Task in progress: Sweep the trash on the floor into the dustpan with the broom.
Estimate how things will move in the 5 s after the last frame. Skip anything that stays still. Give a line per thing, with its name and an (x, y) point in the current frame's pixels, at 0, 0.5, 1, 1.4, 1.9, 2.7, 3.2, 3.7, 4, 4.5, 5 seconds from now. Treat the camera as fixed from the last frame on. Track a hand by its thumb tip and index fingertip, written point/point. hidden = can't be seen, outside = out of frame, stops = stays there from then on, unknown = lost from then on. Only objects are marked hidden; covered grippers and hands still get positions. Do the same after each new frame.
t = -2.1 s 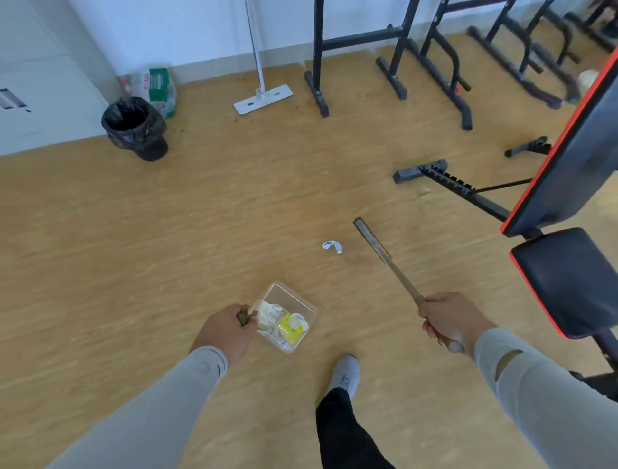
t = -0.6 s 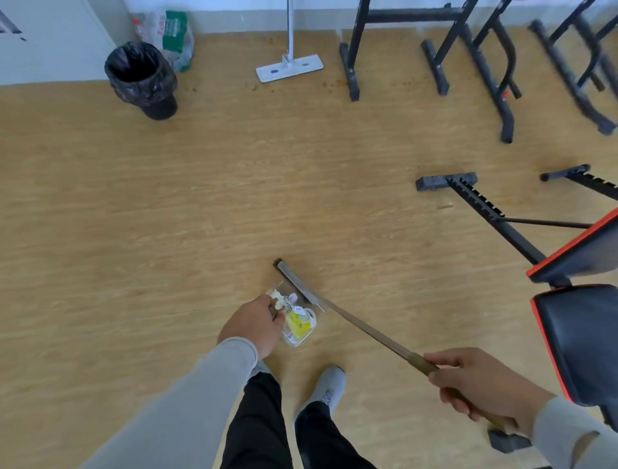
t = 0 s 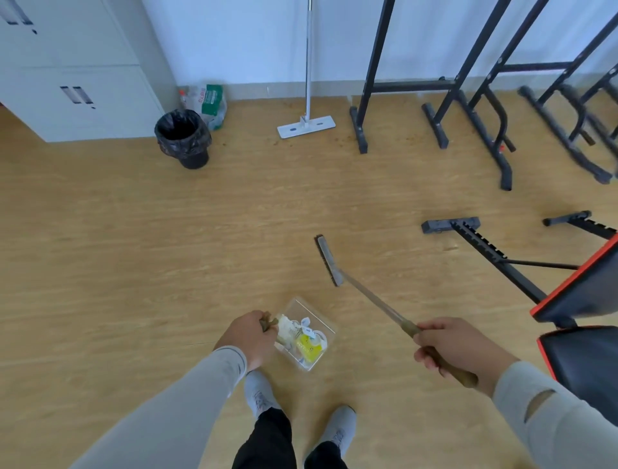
long-handled broom: (372, 296) (355, 274) (331, 247) (345, 223) (380, 170) (412, 86) (432, 56) (460, 47) (453, 62) (462, 48) (428, 64)
clear long-handled dustpan: (303, 335) (263, 283) (231, 242) (252, 219) (300, 156) (355, 74) (381, 47) (417, 40) (421, 52) stops
white curled scrap: (307, 328) (261, 272) (226, 232) (251, 206) (303, 138) (359, 61) (386, 36) (427, 21) (431, 30) stops
yellow wrapper: (308, 347) (267, 294) (237, 254) (259, 229) (305, 165) (359, 81) (384, 53) (422, 44) (426, 55) stops
crumpled white tissue: (288, 329) (246, 275) (213, 237) (236, 214) (284, 153) (344, 72) (371, 44) (411, 39) (414, 50) (411, 49) (416, 49)
left hand: (274, 324)/(273, 328) (229, 276)/(226, 278) (197, 241)/(198, 242) (216, 214)/(217, 215) (269, 150)/(266, 154) (332, 70)/(329, 73) (361, 42)/(358, 47) (403, 41)/(402, 41) (407, 50)/(404, 53) (408, 49)/(402, 54) (418, 57)/(417, 53)
right hand: (420, 342)/(415, 338) (383, 316)/(385, 323) (363, 285)/(359, 292) (369, 251)/(367, 257) (405, 191)/(401, 198) (425, 102)/(422, 107) (443, 71)/(441, 71) (472, 54)/(468, 62) (465, 68)/(458, 76) (485, 53)/(477, 57) (444, 73)/(437, 75)

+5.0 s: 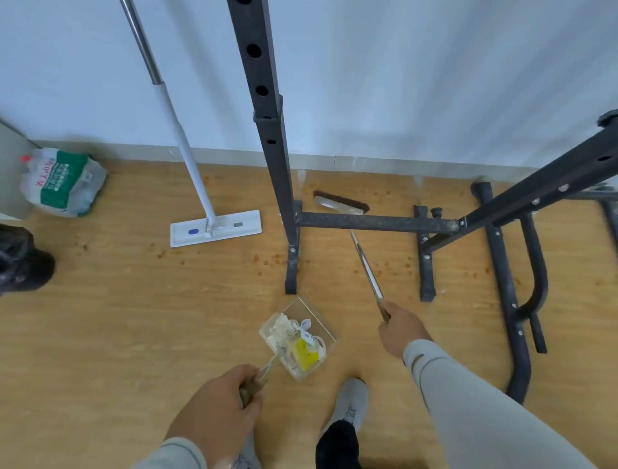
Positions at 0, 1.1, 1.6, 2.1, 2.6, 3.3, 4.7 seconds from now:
long-handled broom: (367, 268) (371, 255) (418, 269) (435, 260) (416, 277) (383, 252) (416, 419)
clear long-handled dustpan: (297, 337) (363, 298) (367, 308) (367, 300) (363, 305) (354, 294) outside
white curled scrap: (305, 331) (370, 288) (376, 298) (375, 293) (373, 297) (360, 286) (264, 458)
yellow wrapper: (305, 354) (372, 305) (376, 317) (375, 308) (372, 315) (360, 303) outside
crumpled white tissue: (282, 332) (350, 291) (353, 300) (357, 293) (350, 298) (340, 286) (225, 465)
left hand: (264, 386)/(264, 370) (351, 308)/(348, 311) (347, 314)/(349, 315) (340, 316)/(340, 313) (342, 309)/(342, 309) (342, 301)/(341, 301) outside
right hand: (389, 322)/(382, 298) (425, 317)/(403, 291) (443, 353)/(442, 326) (431, 309)/(434, 289) (436, 344)/(428, 313) (404, 307)/(397, 285) outside

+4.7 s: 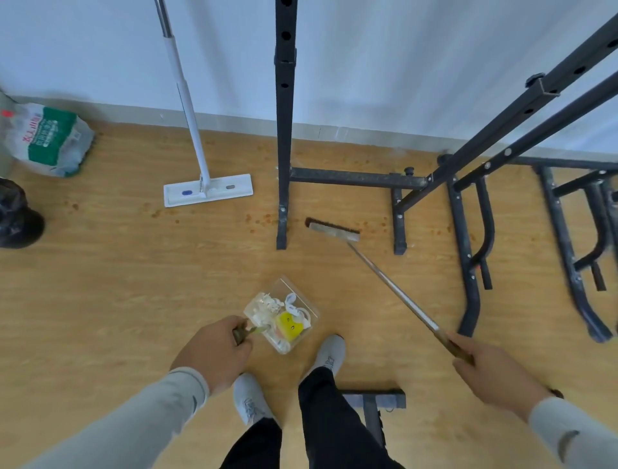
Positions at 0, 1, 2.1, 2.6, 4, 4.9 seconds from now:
long-handled broom: (396, 288) (412, 306) (381, 336) (376, 346) (336, 349) (284, 380)
clear long-handled dustpan: (281, 315) (276, 308) (284, 308) (281, 310) (283, 311) (230, 346)
yellow wrapper: (289, 325) (281, 319) (283, 321) (281, 322) (280, 322) (235, 357)
crumpled white tissue: (264, 309) (262, 299) (272, 299) hidden hidden (215, 335)
left hand: (249, 333)/(250, 320) (258, 318)/(255, 310) (270, 303)/(268, 302) (268, 305)/(264, 307) (270, 299)/(267, 301) (207, 347)/(207, 343)
right hand: (458, 361)/(444, 333) (484, 389)/(467, 357) (393, 393)/(385, 385) (439, 427)/(417, 382) (396, 411)/(366, 383) (340, 446)/(314, 418)

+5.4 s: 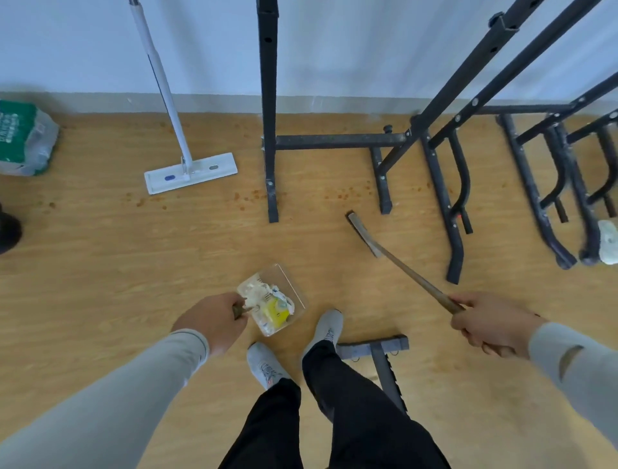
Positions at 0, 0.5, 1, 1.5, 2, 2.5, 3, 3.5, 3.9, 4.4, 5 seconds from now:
long-handled broom: (410, 273) (352, 329) (464, 317) (341, 399) (327, 433) outside outside outside outside outside outside
clear long-handled dustpan: (270, 300) (285, 303) (307, 312) (262, 355) (188, 393) (172, 397) (164, 429) (203, 449) (182, 448) (177, 432) (163, 437)
white curled scrap: (278, 295) (295, 297) (314, 308) (273, 352) (197, 396) (183, 400) (178, 437) (216, 453) (204, 445) (188, 434) (176, 436)
yellow wrapper: (277, 312) (294, 312) (309, 325) (263, 369) (180, 414) (166, 416) (158, 451) (197, 466) (175, 466) (169, 450) (158, 459)
crumpled white tissue: (255, 293) (273, 291) (292, 301) (250, 343) (175, 378) (161, 381) (153, 412) (196, 432) (175, 428) (173, 413) (148, 421)
left hand: (245, 309)/(245, 306) (261, 305)/(261, 301) (248, 318)/(250, 312) (228, 354)/(229, 347) (141, 395)/(143, 392) (127, 394)/(132, 388) (116, 421)/(123, 412) (151, 426)/(154, 420) (148, 433)/(153, 425) (152, 426)/(158, 415) (110, 431)/(126, 406)
right hand: (462, 324)/(446, 302) (407, 392)/(381, 360) (505, 377)/(493, 345) outside/(330, 439) outside outside outside outside outside outside outside

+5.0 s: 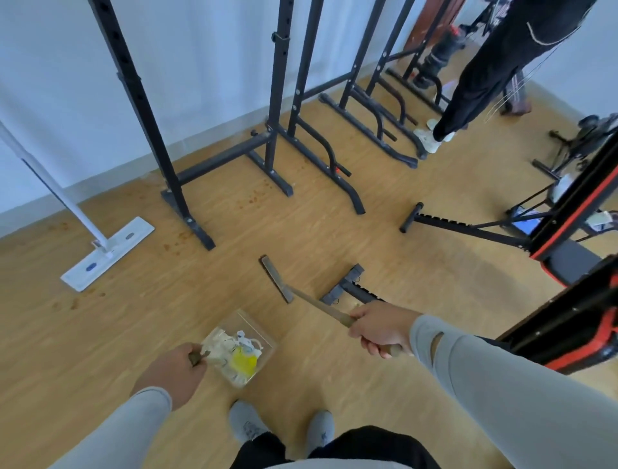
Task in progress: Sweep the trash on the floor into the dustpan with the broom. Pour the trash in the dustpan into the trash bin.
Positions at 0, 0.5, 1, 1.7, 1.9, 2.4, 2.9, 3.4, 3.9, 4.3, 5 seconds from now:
long-handled broom: (321, 306) (320, 272) (327, 243) (208, 345) (138, 408) outside outside outside outside hidden hidden
clear long-handled dustpan: (238, 348) (240, 308) (247, 302) outside outside outside hidden hidden hidden hidden hidden
white curled scrap: (245, 342) (247, 299) (249, 291) outside outside outside hidden hidden hidden hidden hidden
yellow wrapper: (243, 362) (251, 316) (260, 306) outside outside outside hidden hidden hidden hidden hidden
crumpled white tissue: (221, 346) (231, 310) (253, 300) outside outside hidden hidden hidden hidden hidden hidden
left hand: (201, 361)/(200, 351) (191, 329)/(184, 324) (192, 355)/(171, 360) outside outside unknown
right hand: (355, 334)/(349, 335) (368, 303)/(367, 309) (358, 252)/(356, 263) (250, 334)/(259, 339) (191, 385)/(199, 390) outside outside outside outside unknown

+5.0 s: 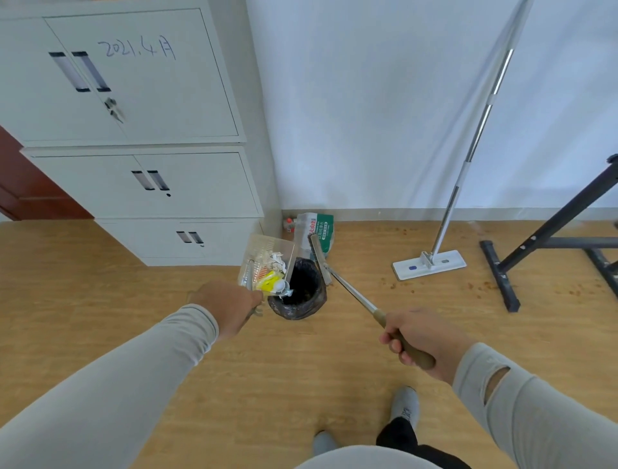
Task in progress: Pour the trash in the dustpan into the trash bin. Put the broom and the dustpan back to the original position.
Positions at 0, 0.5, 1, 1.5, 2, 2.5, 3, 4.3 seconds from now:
long-handled broom: (357, 295) (362, 296) (363, 302) (365, 303) (365, 307) (367, 309) (368, 309) (424, 189)
clear long-handled dustpan: (267, 265) (280, 262) (284, 262) (282, 257) (284, 259) (292, 266) (293, 270) (384, 244)
yellow wrapper: (269, 281) (284, 282) (304, 296) (294, 299) stops
crumpled white tissue: (266, 262) (286, 263) (294, 283) (304, 288) stops
orange and white wrapper: hidden (277, 272) (285, 285) (298, 288) stops
left hand: (247, 305)/(253, 296) (249, 309)/(262, 300) (251, 312)/(264, 303) (247, 310)/(264, 300) (245, 315)/(262, 308) (231, 335)/(255, 328) (232, 340)/(256, 332) (374, 229)/(365, 231)
right hand: (390, 332)/(381, 334) (389, 332)/(382, 333) (391, 340)/(383, 340) (389, 339)/(382, 341) (389, 340)/(380, 340) (391, 344)/(383, 341) (393, 343)/(385, 342) (431, 164)/(431, 178)

